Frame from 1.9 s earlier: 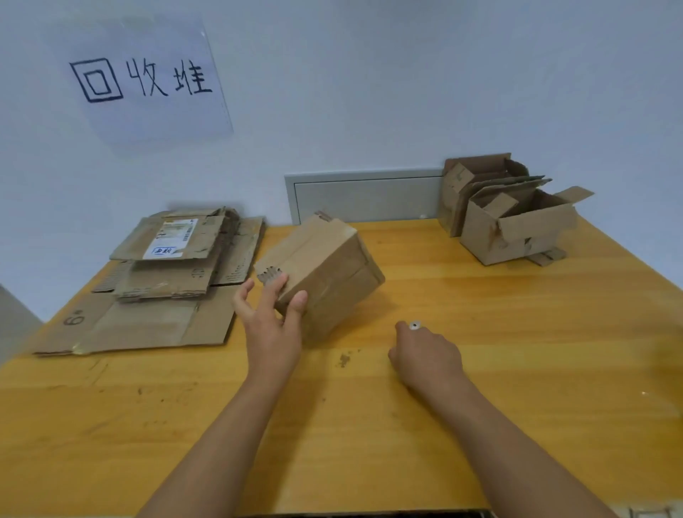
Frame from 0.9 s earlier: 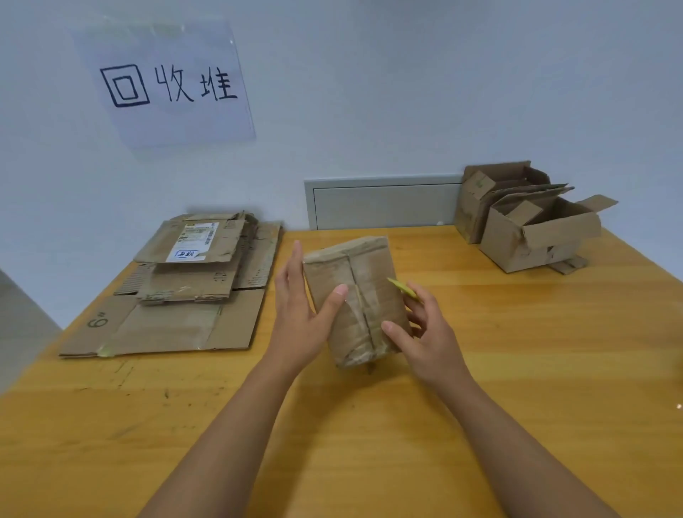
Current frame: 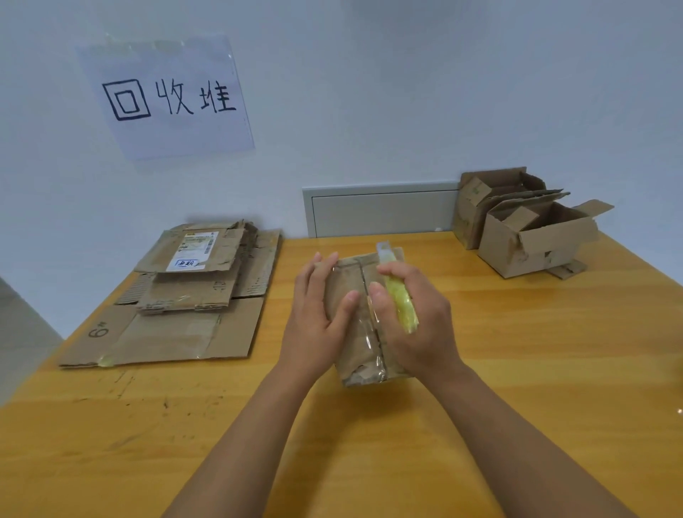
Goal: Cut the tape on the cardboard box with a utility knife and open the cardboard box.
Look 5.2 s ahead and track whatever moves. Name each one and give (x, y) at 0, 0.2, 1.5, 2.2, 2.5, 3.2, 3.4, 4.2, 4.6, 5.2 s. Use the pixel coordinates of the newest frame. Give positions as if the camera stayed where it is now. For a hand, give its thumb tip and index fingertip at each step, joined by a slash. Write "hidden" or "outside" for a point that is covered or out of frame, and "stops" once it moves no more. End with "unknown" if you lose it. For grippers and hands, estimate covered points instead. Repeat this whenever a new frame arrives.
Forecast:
small taped cardboard box: (366, 317) (363, 316) (370, 311) (364, 307) (367, 301) (378, 301) (378, 302) (363, 306) (360, 318) (371, 348)
yellow utility knife: (398, 290) (384, 301) (389, 283) (384, 306) (393, 324) (414, 354) (425, 359) (418, 293) (405, 311) (407, 309)
left hand: (354, 291)/(338, 253) (359, 292)/(342, 252) (362, 302)/(356, 262) (359, 299)/(346, 258) (358, 294)/(345, 256) (355, 282)/(347, 252) (354, 281)/(345, 252) (340, 284)/(321, 262) (342, 310)/(331, 278) (349, 321)/(349, 306)
right hand: (376, 285)/(381, 265) (369, 296)/(375, 264) (381, 283)/(379, 255) (376, 303)/(372, 278) (385, 322)/(379, 298) (409, 350)/(399, 332) (420, 355)/(406, 339) (394, 298)/(415, 277) (389, 314)/(401, 299) (386, 308)/(398, 302)

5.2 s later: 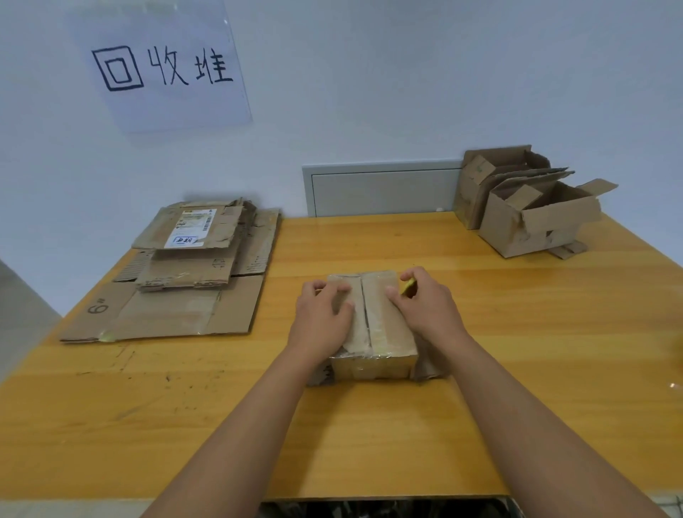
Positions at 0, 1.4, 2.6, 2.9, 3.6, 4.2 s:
small taped cardboard box: (371, 324) (352, 334) (374, 336) stops
yellow utility knife: (408, 286) (398, 290) (458, 333) (454, 331) (453, 333) (461, 333)
left hand: (350, 297)/(350, 282) (368, 319)/(367, 321) (424, 350)/(403, 308) stops
right hand: (387, 285)/(399, 279) (376, 319)/(399, 274) (442, 335)/(444, 317) (440, 331)/(439, 312) (440, 332)/(435, 313) (451, 335)/(443, 319)

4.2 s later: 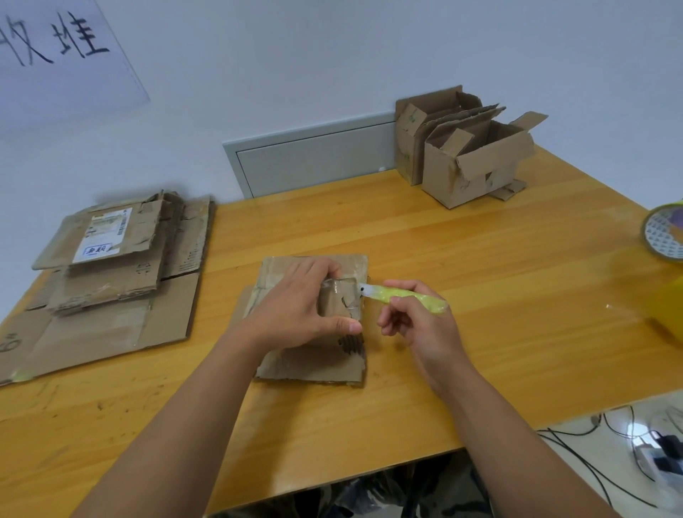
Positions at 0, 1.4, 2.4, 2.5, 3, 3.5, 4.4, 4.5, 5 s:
yellow utility knife: (402, 297) (389, 294) (401, 286) (403, 287) (392, 272) (396, 273) (385, 272) (390, 268) (395, 258)
left hand: (363, 327)/(344, 278) (342, 284)/(353, 250) (339, 274)/(347, 252) (339, 274)/(347, 253) (337, 273)/(346, 254) (337, 271)/(345, 254) stops
right hand: (392, 301)/(383, 286) (375, 295)/(373, 266) (390, 288)/(381, 282) (393, 289)/(383, 282) (392, 270)/(384, 269) (395, 271)/(387, 272) (383, 269)/(377, 267) (387, 264)/(385, 265) (392, 254)/(386, 251)

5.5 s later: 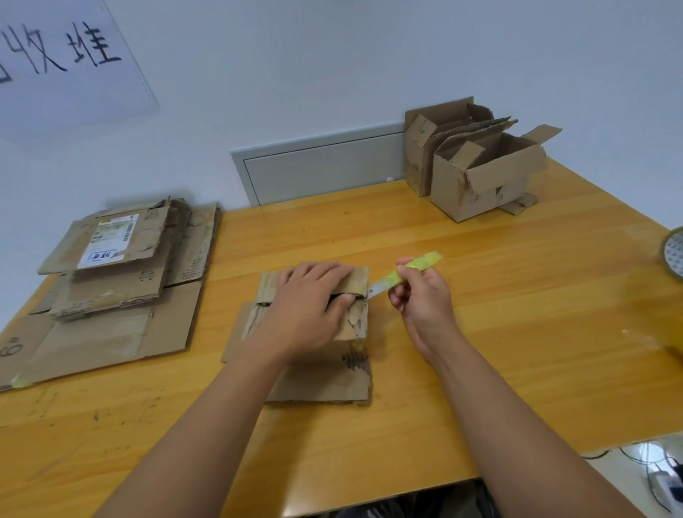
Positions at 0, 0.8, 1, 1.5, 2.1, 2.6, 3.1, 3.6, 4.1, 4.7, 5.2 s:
small taped cardboard box: (314, 334) (315, 333) (315, 334) (317, 335) (319, 329) (309, 322) (309, 318) stops
yellow utility knife: (404, 273) (402, 265) (409, 265) (396, 267) (402, 272) (380, 276) (402, 270) (382, 282) (379, 284) (389, 283) (383, 297)
left hand: (351, 288)/(352, 259) (346, 274)/(349, 263) (348, 283)/(350, 264) (335, 300)/(357, 275) (340, 310)/(328, 253) (337, 299)/(344, 279) (354, 315)/(338, 273) stops
right hand: (401, 269)/(397, 267) (396, 263)/(393, 262) (408, 259)/(404, 258) (383, 263)/(367, 260) (373, 275)/(381, 265) (358, 292)/(357, 270) (388, 274)/(381, 260) (378, 277)/(367, 277) (374, 282)/(363, 282) (392, 280)/(375, 279) (380, 294)/(370, 283)

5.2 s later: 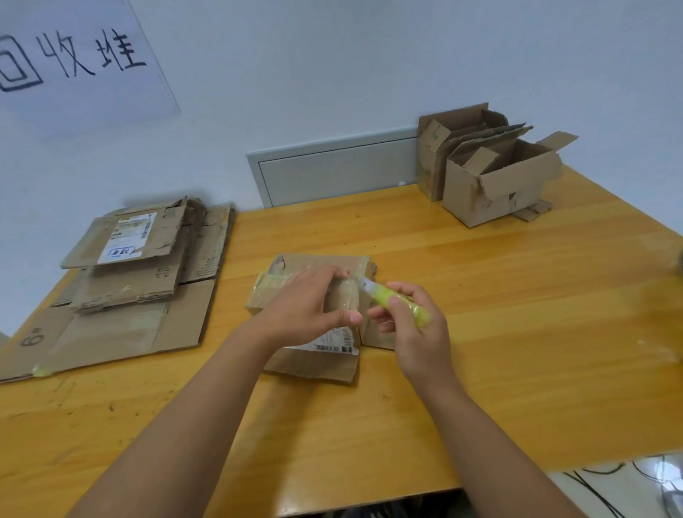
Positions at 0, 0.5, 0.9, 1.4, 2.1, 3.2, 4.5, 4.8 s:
yellow utility knife: (394, 300) (383, 303) (379, 304) (373, 324) (377, 275) (406, 262) (385, 256) (386, 241)
left hand: (365, 316)/(346, 273) (359, 313)/(348, 271) (343, 313)/(349, 276) (344, 312)/(348, 271) (334, 321)/(331, 296) (347, 271)/(350, 247) (344, 264)/(351, 246) (343, 263)/(350, 246)
right hand: (391, 297)/(381, 286) (382, 297)/(378, 284) (380, 302)/(376, 286) (375, 319)/(373, 305) (360, 281)/(363, 262) (410, 253)/(395, 266) (388, 252)/(388, 256) (387, 237)/(384, 240)

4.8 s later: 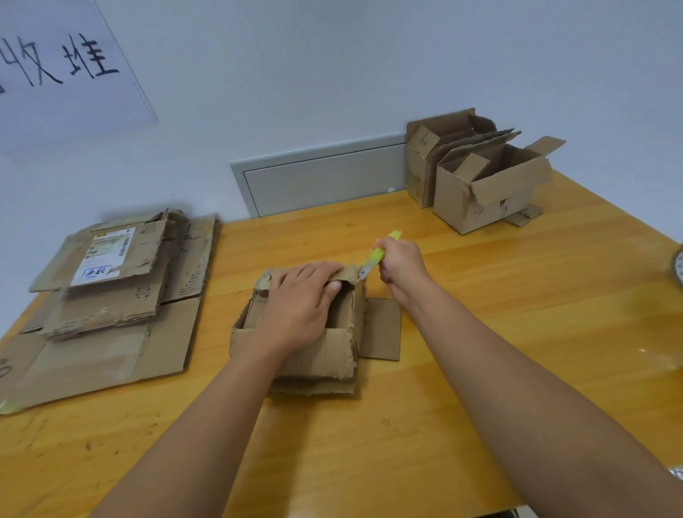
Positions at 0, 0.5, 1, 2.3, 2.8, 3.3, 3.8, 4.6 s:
small taped cardboard box: (304, 328) (304, 323) (300, 316) (303, 295) (275, 279) (320, 297) (301, 308) (296, 329)
yellow utility knife: (379, 254) (407, 245) (390, 291) (415, 305) stops
left hand: (335, 278)/(342, 260) (318, 271)/(310, 282) (337, 286)/(326, 253) (255, 296)/(242, 250) (211, 301)/(200, 243) (264, 363)/(268, 302) (231, 312)/(222, 308) (285, 328)/(279, 302)
right hand: (379, 247)/(376, 250) (407, 239)/(406, 236) (381, 290)/(378, 264) (297, 282)/(359, 233) (339, 264)/(325, 259) (359, 287)/(360, 284) (357, 284)/(362, 261) (294, 322)/(296, 294)

